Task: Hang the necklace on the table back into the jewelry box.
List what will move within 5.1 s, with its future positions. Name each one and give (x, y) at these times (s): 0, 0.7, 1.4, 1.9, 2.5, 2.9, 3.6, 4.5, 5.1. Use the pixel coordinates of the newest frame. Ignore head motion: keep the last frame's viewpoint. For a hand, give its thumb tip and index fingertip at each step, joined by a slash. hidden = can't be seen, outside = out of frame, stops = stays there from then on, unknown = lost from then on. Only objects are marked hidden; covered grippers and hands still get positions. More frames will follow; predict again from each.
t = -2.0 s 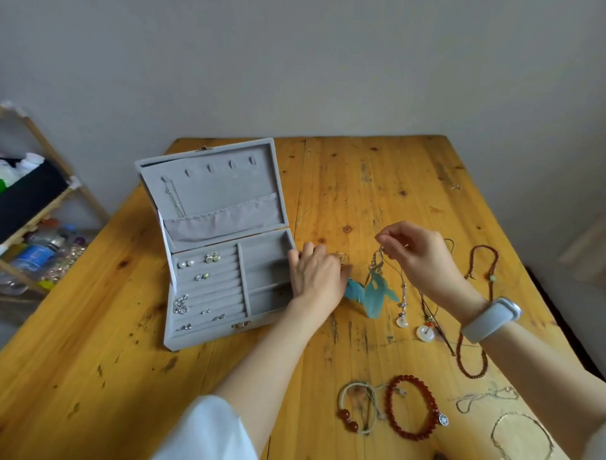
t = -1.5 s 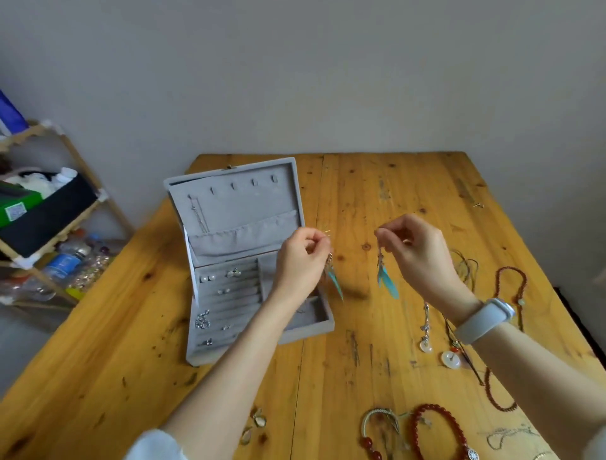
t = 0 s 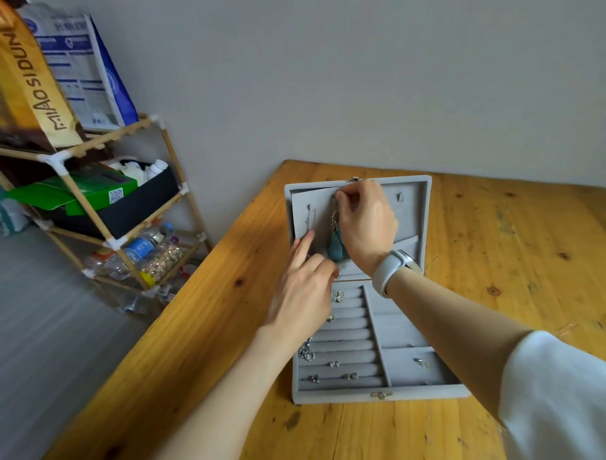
turquoise feather earring: hidden (325, 286) (355, 233) (362, 227) (336, 241) (335, 239) (356, 244) stops
brown cord necklace with white pendant: outside outside outside outside outside outside outside outside (492, 102)
left hand: (323, 275)/(331, 274) (318, 257)/(330, 252) (329, 271)/(327, 245) (326, 283)/(324, 266) (324, 290)/(326, 270) (322, 288)/(323, 268) (562, 391)/(549, 348) (548, 357)/(541, 330) (351, 250)/(358, 230)
right hand: (346, 188)/(346, 191) (348, 244)/(343, 245) (367, 197)/(369, 208) (375, 181)/(371, 187) (347, 198)/(340, 197) (350, 224)/(339, 202) outside outside (460, 45)/(454, 45)

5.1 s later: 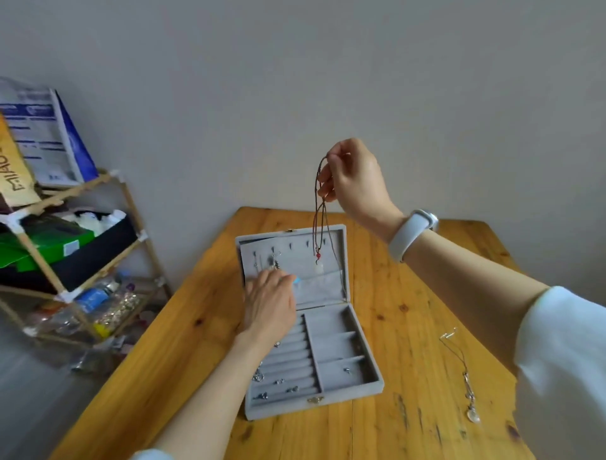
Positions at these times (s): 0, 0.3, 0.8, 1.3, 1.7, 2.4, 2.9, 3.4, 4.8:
brown cord necklace with white pendant: (319, 213) (297, 181) (300, 173) (304, 201) (304, 255) (307, 266) (311, 264) (301, 259) (308, 258)
left hand: (289, 285)/(295, 269) (291, 291)/(292, 270) (302, 292)/(299, 285) (302, 289)/(300, 291) (301, 289)/(300, 294) (291, 289)/(294, 288) (296, 263)/(295, 257) (281, 248)/(281, 255) (297, 275)/(300, 270)
right hand: (335, 155)/(328, 159) (316, 134)/(310, 137) (317, 120)/(311, 122) (318, 148)/(311, 151) (314, 219)/(310, 224) (313, 244)/(307, 247) (312, 245)/(308, 243) (310, 234)/(312, 239) (327, 272)/(321, 269)

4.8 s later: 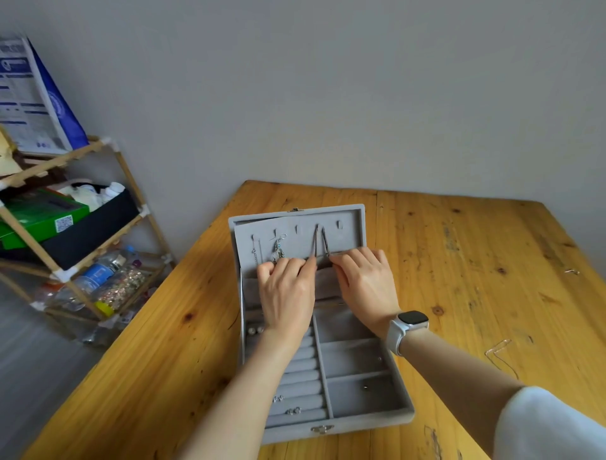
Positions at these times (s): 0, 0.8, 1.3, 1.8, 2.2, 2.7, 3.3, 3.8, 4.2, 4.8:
dark red beaded necklace: hidden outside outside outside outside (372, 218) (357, 195) (342, 213) (346, 254) (333, 269)
left hand: (306, 267)/(309, 261) (307, 289)/(310, 284) (467, 409)/(461, 365) (513, 458)/(491, 400) (485, 434)/(478, 397) (320, 273)/(324, 255) (330, 284)/(332, 266) (313, 295)/(324, 271) (307, 311)/(314, 289) (311, 314)/(314, 286)
right hand: (343, 265)/(336, 260) (351, 305)/(339, 279) (516, 382)/(499, 359) outside outside (421, 151)/(415, 149) (395, 106)/(388, 109) (372, 127)/(366, 130) (365, 206)/(359, 210) (353, 264)/(342, 261)

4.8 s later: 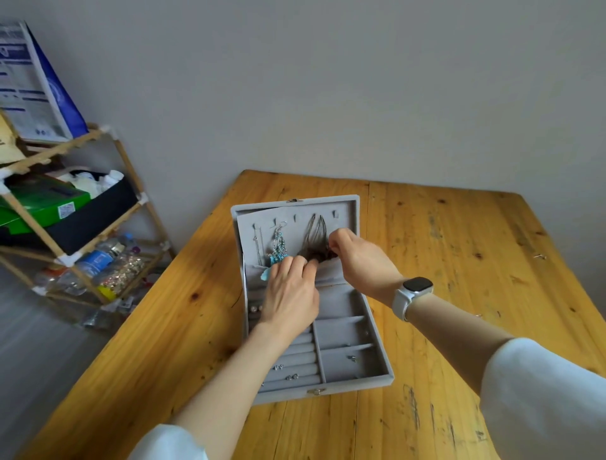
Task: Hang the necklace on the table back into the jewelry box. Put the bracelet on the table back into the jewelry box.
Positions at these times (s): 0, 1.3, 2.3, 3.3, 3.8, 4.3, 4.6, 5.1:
dark red beaded necklace: (328, 252) (333, 234) stops
pale cord bracelet with red beads: outside outside outside (340, 297) stops
red bead bracelet with silver charm: outside outside outside outside outside outside (390, 396) (340, 324)
left hand: (307, 292)/(310, 268) (303, 298)/(309, 274) outside/(390, 437) outside outside outside (362, 385)/(359, 368) (325, 361)/(314, 323)
right hand: (345, 248)/(335, 245) (352, 219)/(345, 212) (436, 427)/(419, 410) (357, 291)/(346, 288) (488, 413)/(468, 410) outside (415, 389)/(405, 380) (358, 318)/(346, 305)

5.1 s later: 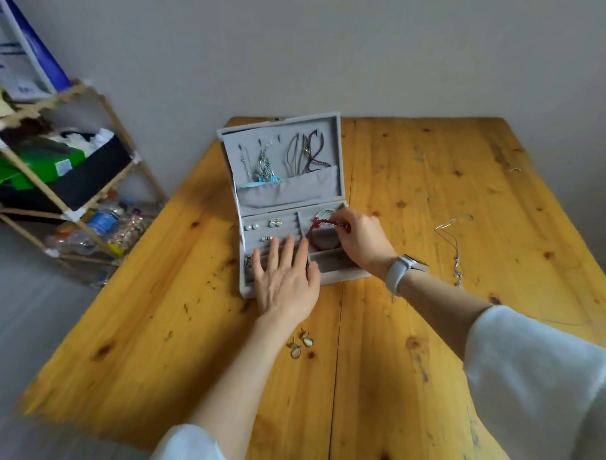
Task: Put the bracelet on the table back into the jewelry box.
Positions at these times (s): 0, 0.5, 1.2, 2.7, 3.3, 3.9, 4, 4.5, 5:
red bead bracelet with silver charm: (327, 234) (318, 218) (322, 222) stops
thin silver chain bracelet: hidden hidden hidden (534, 361) (429, 312) (360, 286) (347, 262) (337, 253) (332, 235)
left hand: (312, 258)/(303, 232) (314, 260)/(304, 234) (327, 269)/(317, 240) (504, 341)/(498, 343) (395, 297)/(402, 287) (338, 281)/(341, 278) (320, 260)/(324, 256) (314, 258)/(322, 254) (311, 239)/(315, 235)
right hand: (342, 224)/(331, 216) (338, 208)/(329, 206) (386, 236)/(374, 226) (600, 378)/(589, 376) (448, 314)/(435, 298) (385, 284)/(376, 288) (370, 255)/(366, 262) (352, 242)/(351, 240) (353, 233)/(346, 226)

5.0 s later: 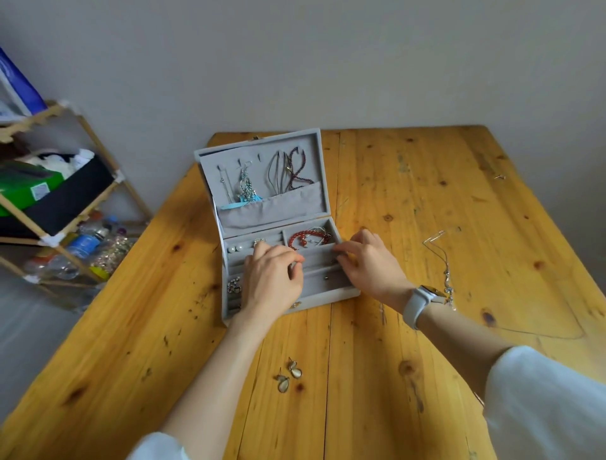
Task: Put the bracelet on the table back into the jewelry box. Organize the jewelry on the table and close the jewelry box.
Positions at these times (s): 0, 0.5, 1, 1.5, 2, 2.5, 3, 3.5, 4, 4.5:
thin gold bracelet with charm: (478, 396) (478, 396) (478, 396) (485, 378) (522, 381) (540, 389) (529, 375) (551, 276) (569, 271) (569, 271)
pair of teardrop earrings: (289, 377) (289, 377) (292, 381) (375, 365) (465, 317) (483, 345) (484, 350) (502, 343) (556, 332) outside
left hand: (297, 259)/(301, 255) (305, 352)/(299, 328) (303, 373)/(304, 360) (385, 355)/(390, 350) (450, 311)/(457, 311) (475, 329)/(481, 328) (475, 333)/(480, 333) (490, 327)/(499, 326) (542, 335)/(551, 335) (599, 310)/(602, 308)
right hand: (340, 251)/(333, 243) (382, 329)/(369, 311) (428, 376)/(411, 361) (496, 360)/(494, 352) (527, 348)/(529, 336) (529, 386)/(530, 343) (552, 371)/(546, 369) (576, 281)/(576, 285) outside outside

